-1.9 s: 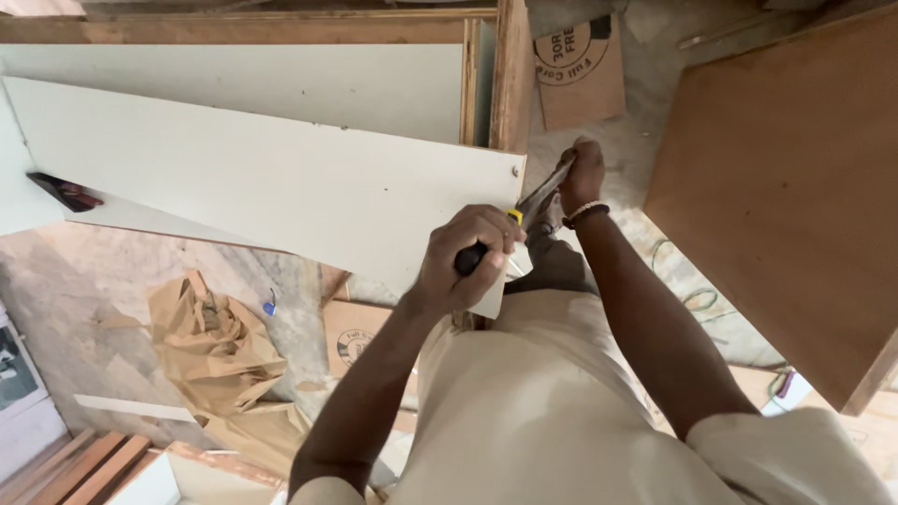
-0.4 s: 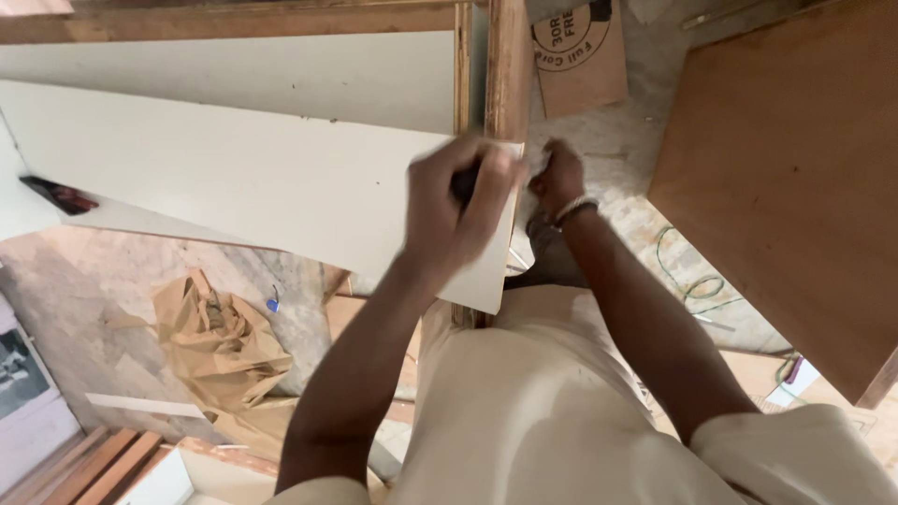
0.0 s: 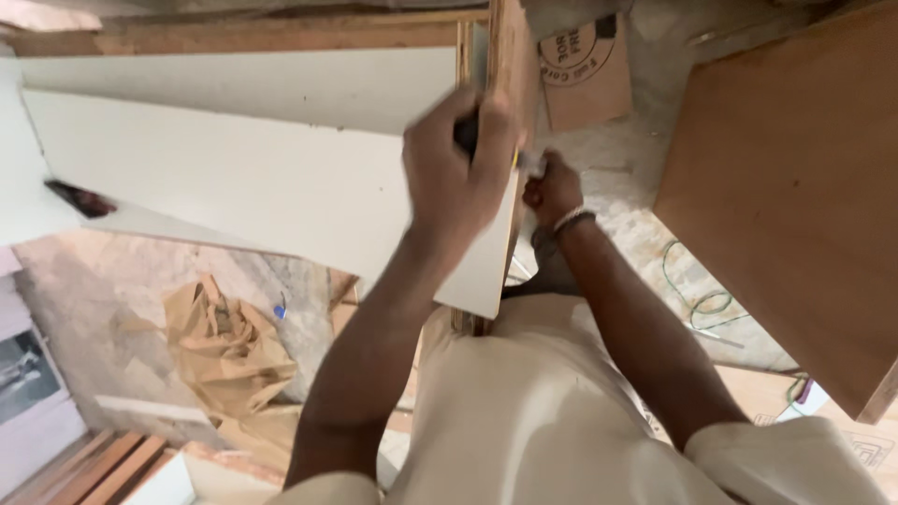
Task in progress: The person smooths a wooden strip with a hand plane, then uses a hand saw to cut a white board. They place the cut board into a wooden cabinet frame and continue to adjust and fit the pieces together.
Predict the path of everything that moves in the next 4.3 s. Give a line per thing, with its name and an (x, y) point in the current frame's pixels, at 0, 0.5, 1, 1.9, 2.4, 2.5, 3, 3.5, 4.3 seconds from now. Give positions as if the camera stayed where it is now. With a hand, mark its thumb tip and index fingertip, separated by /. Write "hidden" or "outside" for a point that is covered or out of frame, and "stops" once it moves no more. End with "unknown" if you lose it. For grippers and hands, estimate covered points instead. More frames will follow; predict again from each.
metal file with black and yellow handle: (519, 159) (504, 160) (511, 167) (674, 148) (339, 217) (269, 251) (263, 129) (196, 109) (201, 113)
left hand: (494, 99)/(501, 136) (469, 93)/(477, 137) (408, 87)/(455, 113) (425, 153)/(345, 84) (231, 295)/(299, 217) (203, 251)/(253, 208) (243, 147)/(271, 148) (113, 75)/(95, 78) (106, 61)/(83, 44)
right hand: (546, 149)/(542, 164) (544, 141)/(540, 158) (545, 213)/(553, 181) (604, 211)/(602, 220) (349, 277)/(355, 243) (287, 293)/(288, 251) (278, 142)/(268, 120) (198, 98)/(207, 88) outside

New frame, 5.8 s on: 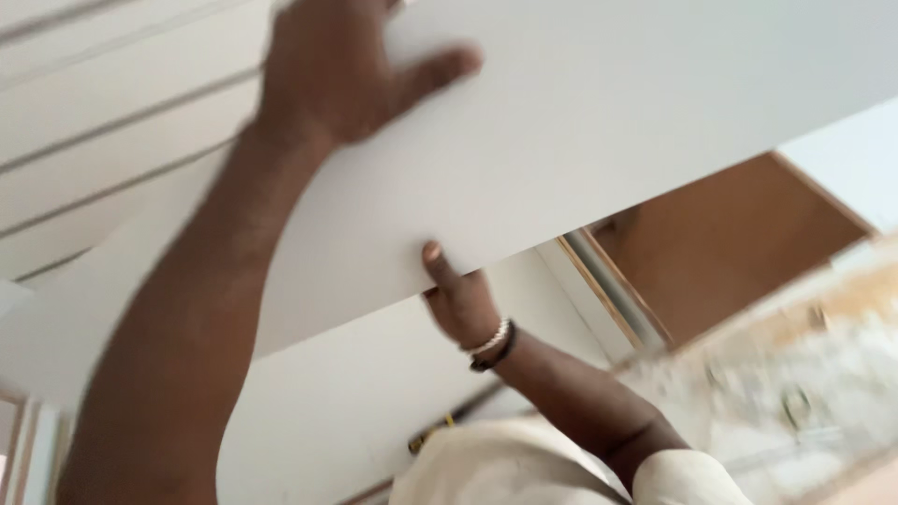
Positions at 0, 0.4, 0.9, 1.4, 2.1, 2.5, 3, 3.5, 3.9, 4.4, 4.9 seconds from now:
long white laminated board: (428, 189) (476, 303) (464, 341) (472, 325) (455, 317) (455, 317) (455, 317) (455, 317) (429, 316) (443, 304) (439, 300)
metal file with black and yellow handle: (470, 405) (470, 405) (470, 405) (470, 405) (429, 427) (468, 482) (658, 336) (720, 395) (710, 337) (681, 284) (662, 278)
right hand: (427, 255)/(419, 249) (484, 332)/(466, 335) (457, 374)/(449, 386) (715, 312)/(737, 299) (544, 455)/(534, 436) outside/(529, 504) (666, 353)/(651, 366) (728, 382)/(696, 381) (715, 334)/(700, 320) (681, 266)/(671, 256) (663, 258)/(656, 251)

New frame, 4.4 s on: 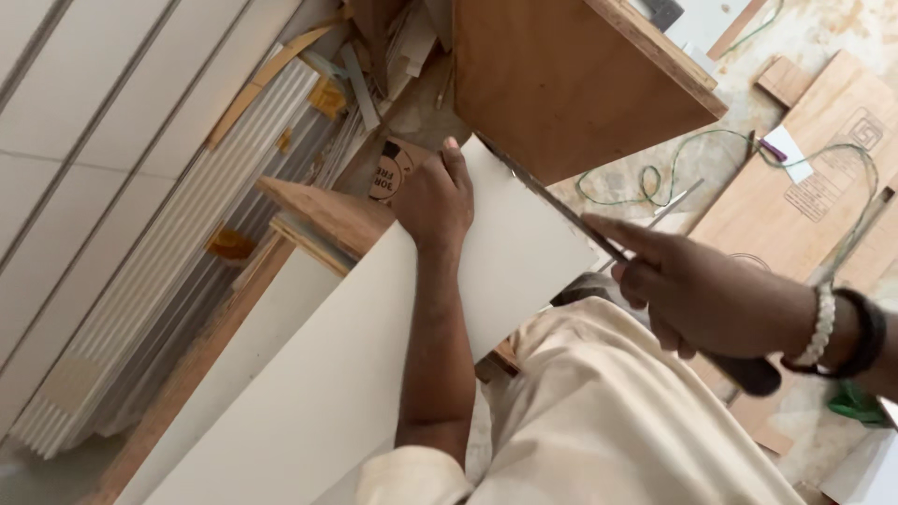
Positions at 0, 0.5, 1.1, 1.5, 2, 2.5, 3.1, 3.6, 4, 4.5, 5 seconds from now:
long white laminated board: (351, 386) (341, 396) (322, 380) (316, 388) (293, 389) (297, 381) (295, 390) (290, 381) (287, 393) (278, 383) (276, 387)
metal file with black and yellow handle: (617, 255) (586, 229) (602, 220) (584, 195) (629, 249) (602, 220) (604, 241) (632, 262) (618, 245) (631, 266) (624, 238)
left hand: (451, 142)/(453, 178) (453, 134)/(458, 171) (448, 121)/(449, 157) (449, 120)/(450, 162) (442, 124)/(436, 157) (442, 126)/(436, 162) (444, 128)/(440, 169) (437, 127)/(434, 163) (435, 126)/(435, 160) (429, 126)/(428, 159) (425, 125)/(424, 155)
right hand: (611, 276)/(590, 222) (580, 250)/(565, 205) (577, 241)/(568, 200) (561, 237)/(553, 198) (583, 274)/(570, 228) (570, 262)/(558, 213) (570, 277)/(566, 236) (601, 292)/(585, 240) (574, 282)/(562, 226) (598, 297)/(577, 245) (585, 276)/(565, 222)

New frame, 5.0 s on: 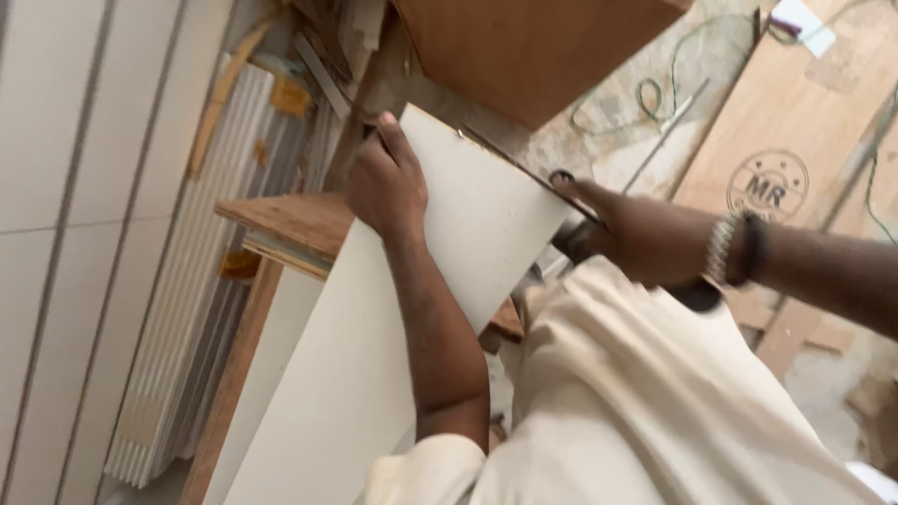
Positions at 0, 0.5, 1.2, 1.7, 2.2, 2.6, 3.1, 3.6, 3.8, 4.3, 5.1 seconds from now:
long white laminated board: (341, 393) (360, 381) (389, 360) stops
metal file with black and yellow handle: (589, 215) (554, 203) (643, 159) (689, 147) (689, 133) (678, 143) (685, 138) (689, 143) (697, 143) (687, 156) (711, 156)
left hand: (389, 124)/(402, 151) (399, 119)/(414, 155) (503, 181)/(482, 138) (521, 136)/(516, 142) (586, 130)/(571, 131) (580, 127)/(568, 134) (597, 146)/(580, 152) (572, 149)/(584, 146) (584, 160)/(591, 157) (620, 142)/(604, 160) (629, 220)/(612, 225)
right hand: (588, 244)/(559, 187) (563, 228)/(538, 172) (656, 180)/(623, 145) (706, 165)/(660, 140) (712, 151)/(663, 126) (703, 161)/(654, 134) (708, 157)/(659, 133) (716, 161)/(665, 137) (722, 159)/(669, 139) (720, 169)/(657, 152) (745, 175)/(690, 144)

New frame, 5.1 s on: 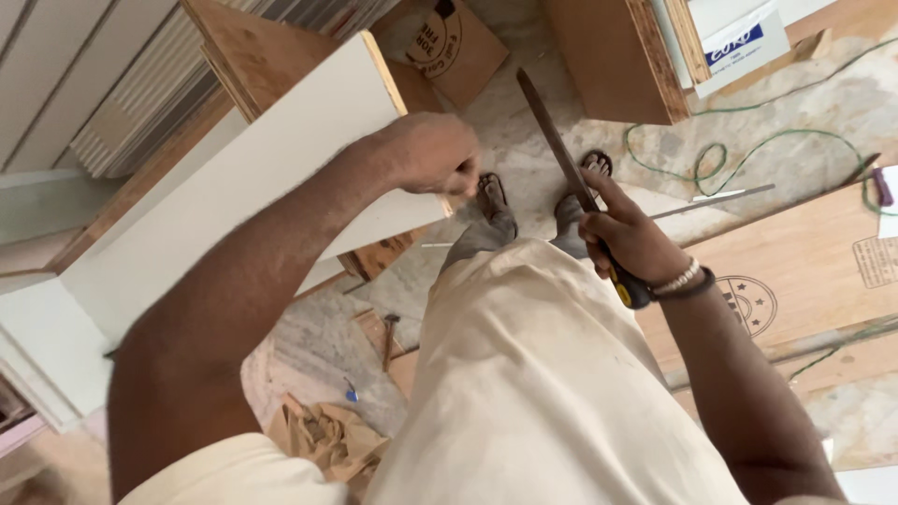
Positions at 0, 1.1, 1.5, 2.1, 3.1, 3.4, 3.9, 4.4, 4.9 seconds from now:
long white laminated board: (253, 203) (253, 203) (252, 165) (255, 145) (232, 113) (222, 107) (205, 81) (192, 83) (189, 70)
metal file with black and yellow handle: (581, 191) (549, 160) (411, 31) outside outside (401, 1) (436, 52) (444, 53) (466, 86)
left hand: (472, 190)/(460, 186) (435, 67)/(434, 79) outside outside outside outside outside outside outside
right hand: (587, 224)/(578, 171) (558, 204)/(570, 151) (441, 79)/(453, 12) (391, 4)/outside (415, 43)/(444, 14) (424, 60)/(450, 25) (444, 108)/(462, 61) (449, 117)/(465, 70) (472, 116)/(483, 70)

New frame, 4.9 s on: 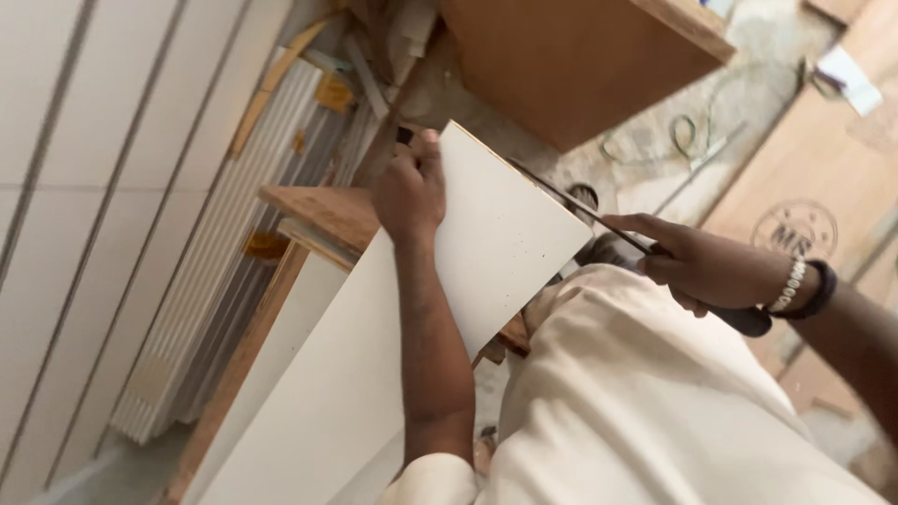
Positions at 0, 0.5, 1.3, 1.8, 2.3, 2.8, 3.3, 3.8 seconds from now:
long white laminated board: (358, 365) (396, 398) (471, 445) (510, 465) (494, 430) (440, 442) (422, 436) (355, 470)
metal file with black and yellow handle: (638, 244) (654, 180) outside outside outside hidden hidden hidden
left hand: (429, 129)/(428, 168) (576, 135)/(472, 103) (503, 221)/(491, 232) (516, 204)/(511, 210) (558, 198)/(497, 240) (486, 361)/(446, 382) (415, 461)/(425, 485) (377, 474)/(394, 472)
right hand: (636, 260)/(607, 214) (666, 205)/(624, 157) outside outside outside (566, 274)/(532, 235) (483, 271)/(449, 225) (426, 461)/(383, 447)

